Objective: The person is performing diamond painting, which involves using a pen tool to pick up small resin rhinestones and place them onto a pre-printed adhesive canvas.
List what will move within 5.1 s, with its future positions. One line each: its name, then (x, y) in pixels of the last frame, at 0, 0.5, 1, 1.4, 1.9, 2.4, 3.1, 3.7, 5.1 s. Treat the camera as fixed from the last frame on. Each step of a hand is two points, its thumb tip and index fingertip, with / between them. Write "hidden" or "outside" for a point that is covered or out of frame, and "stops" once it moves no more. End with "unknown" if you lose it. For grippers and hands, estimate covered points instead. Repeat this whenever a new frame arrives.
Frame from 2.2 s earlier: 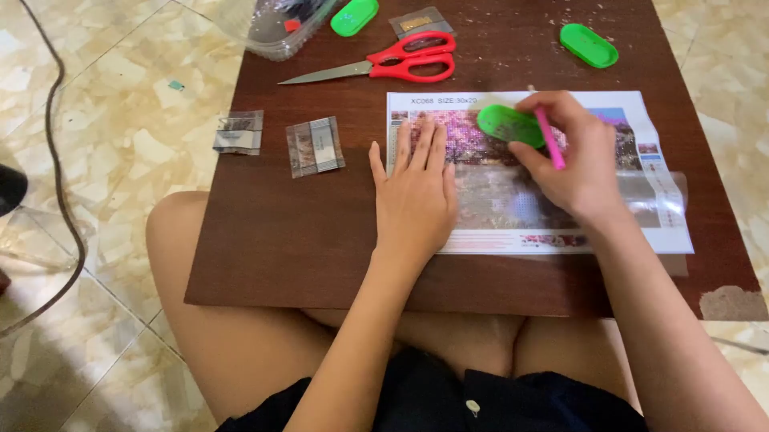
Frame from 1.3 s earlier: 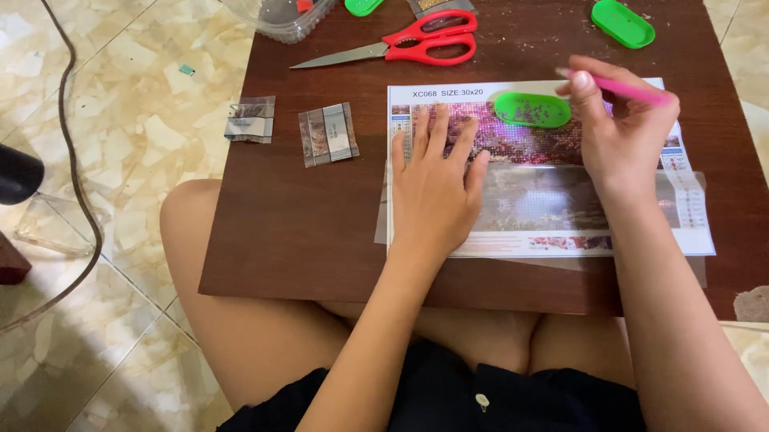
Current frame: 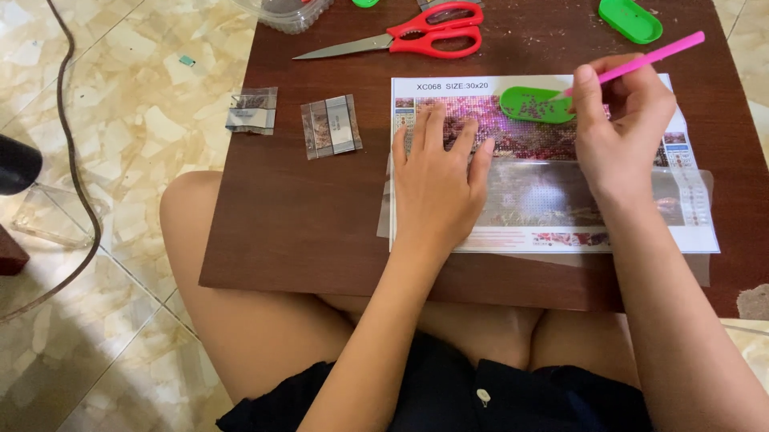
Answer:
pink diamond painting pen: (630, 66) (545, 69) (522, 78) (523, 79) (520, 79) (550, 71) (576, 71) (576, 73) (520, 79)
right hand: (582, 64)/(582, 78) (511, 66)/(510, 81) (491, 78)/(493, 92) (489, 79)/(493, 95) (488, 79)/(491, 92) (516, 63)/(514, 73) (542, 69)/(546, 81) (539, 69)/(545, 82) (491, 85)/(495, 91)

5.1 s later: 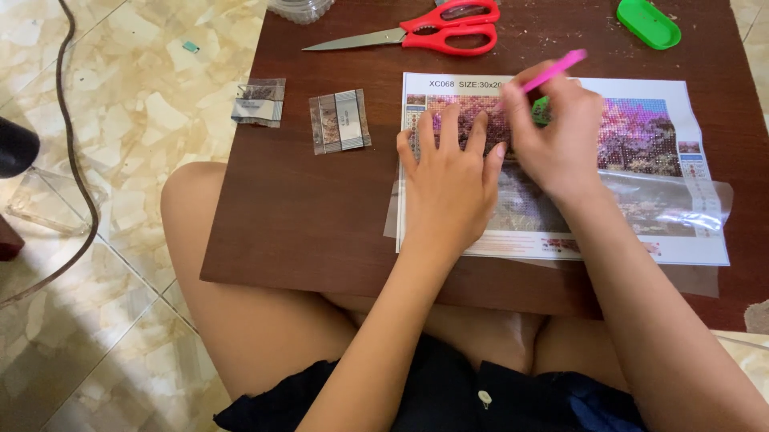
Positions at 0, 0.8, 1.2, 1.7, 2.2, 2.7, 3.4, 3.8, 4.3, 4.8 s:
pink diamond painting pen: (540, 79) (608, 70) (602, 70) (613, 71) (628, 69) (632, 70) (634, 70) (635, 69) (635, 70) (579, 67)
left hand: (499, 148)/(481, 117) (502, 148)/(493, 113) (502, 149)/(482, 109) (505, 150)/(496, 108) (480, 122)/(465, 130) (498, 115)/(498, 119) (459, 127)/(471, 82) (483, 105)/(487, 111) (483, 119)/(487, 107) (343, 109)/(332, 63)
right hand: (509, 85)/(512, 91) (575, 64)/(576, 79) (567, 66)/(573, 83) (581, 64)/(579, 77) (595, 60)/(590, 75) (601, 62)/(595, 79) (601, 61)/(596, 78) (602, 60)/(595, 79) (604, 59)/(597, 80) (542, 65)/(541, 79)

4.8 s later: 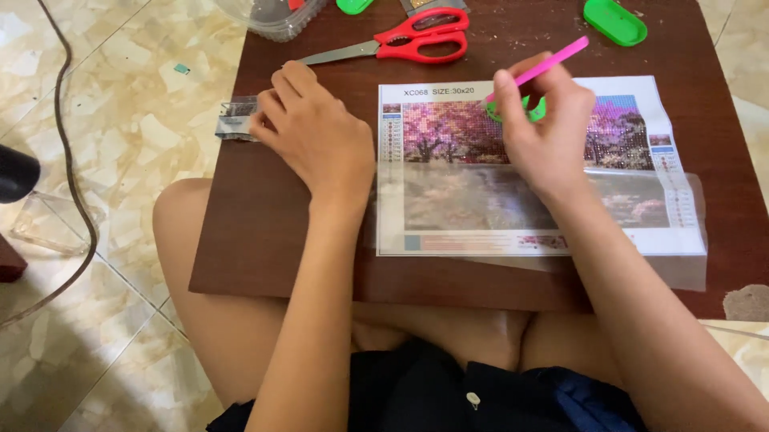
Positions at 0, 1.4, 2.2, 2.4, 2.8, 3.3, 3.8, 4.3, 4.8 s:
pink diamond painting pen: (535, 71) (499, 91) (594, 73) (579, 77) (572, 79) (579, 78) (538, 80) (533, 80) (527, 81)
green tray with rhinestones: (518, 109) (518, 109) (518, 109) (518, 109) (518, 109) (518, 109) (522, 96) (528, 94) (528, 94)
left hand: (317, 122)/(302, 80) (442, 155)/(451, 128) (435, 163)/(463, 124) (435, 160)/(463, 123) (439, 162)/(462, 124) (437, 157)/(458, 120) stops
right hand: (500, 70)/(501, 84) (470, 101)/(478, 108) (563, 66)/(560, 82) (546, 72)/(547, 86) (538, 75)/(542, 90) (539, 73)/(539, 85) (503, 80)/(508, 90) (500, 78)/(506, 91) (496, 83)/(501, 92)

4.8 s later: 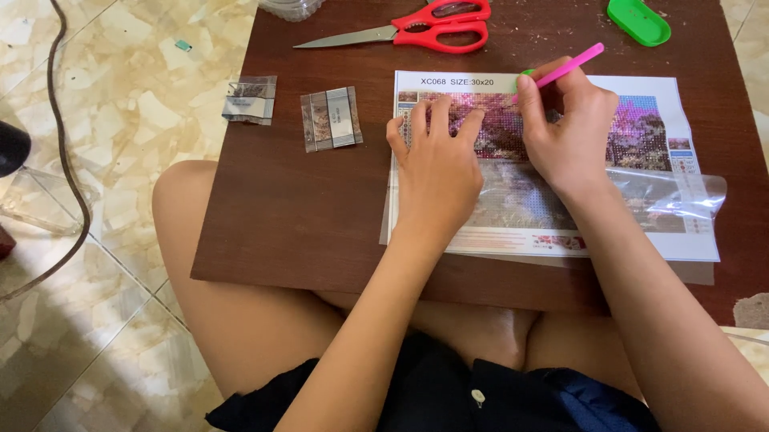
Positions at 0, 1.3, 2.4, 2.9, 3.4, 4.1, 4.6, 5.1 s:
pink diamond painting pen: (555, 74) (527, 125) (662, 52) (651, 51) (659, 51) (590, 74) (573, 71) (565, 70)
right hand: (522, 76)/(527, 86) (505, 111)/(505, 111) (635, 43)/(609, 74) (617, 51)/(602, 84) (627, 42)/(601, 71) (555, 64)/(544, 81) (541, 68)/(533, 86) (528, 72)/(528, 86)

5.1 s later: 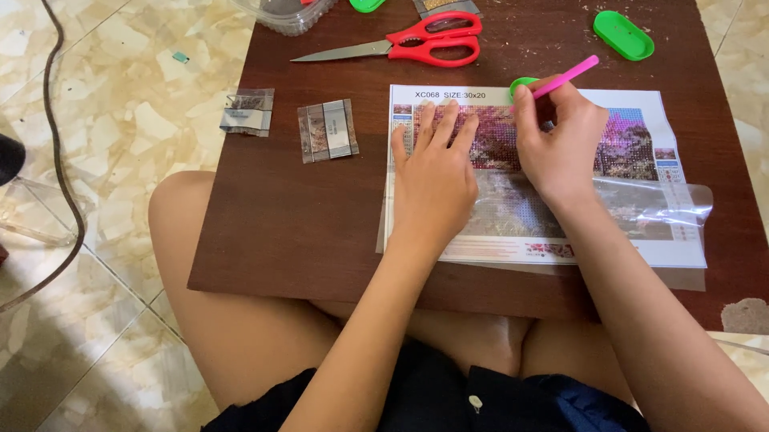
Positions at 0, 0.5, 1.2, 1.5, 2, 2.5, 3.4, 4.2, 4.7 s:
pink diamond painting pen: (554, 84) (642, 68) (598, 67) (591, 68) (608, 63) (547, 80) (527, 96) (498, 108) (500, 109)
left hand: (464, 159)/(472, 116) (463, 150)/(474, 119) (514, 141)/(506, 113) (510, 141)/(505, 114) (455, 145)/(444, 120) (427, 158)/(430, 129) (423, 166)/(435, 128) (433, 168)/(439, 138) (438, 152)/(440, 137)
right hand: (519, 86)/(519, 99) (615, 55)/(596, 71) (570, 61)/(561, 82) (563, 62)/(558, 80) (579, 55)/(569, 70) (513, 75)/(506, 89) (492, 93)/(487, 105) (469, 111)/(467, 119) (471, 111)/(466, 118)

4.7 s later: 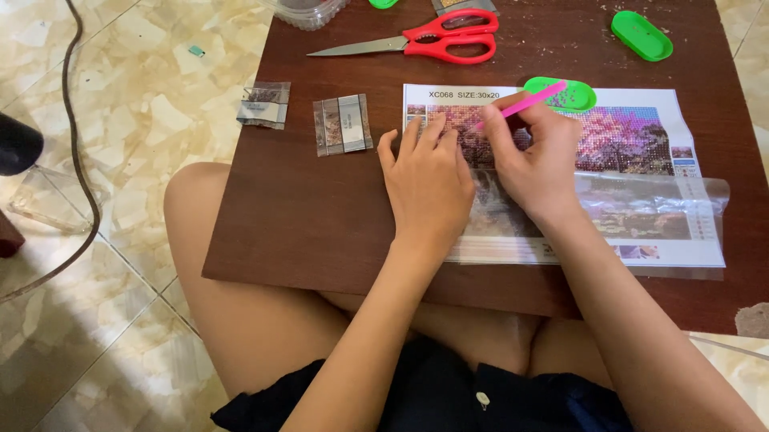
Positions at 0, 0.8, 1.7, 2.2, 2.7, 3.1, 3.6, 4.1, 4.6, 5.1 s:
pink diamond painting pen: (518, 107) (539, 102) (545, 100) (560, 96) stops
left hand: (453, 149)/(455, 135) (457, 158)/(464, 136) (456, 157)/(465, 141) (469, 146)/(447, 131) (464, 137)/(440, 126) (467, 130)/(454, 145) (204, 126)/(205, 132) (375, 110)/(374, 130) (466, 113)/(454, 129) (471, 143)/(461, 117)
right hand: (488, 108)/(483, 115) (507, 98)/(498, 112) (509, 98)/(502, 109) (529, 88)/(517, 103) (534, 88)/(524, 102) (529, 88)/(517, 102) stops

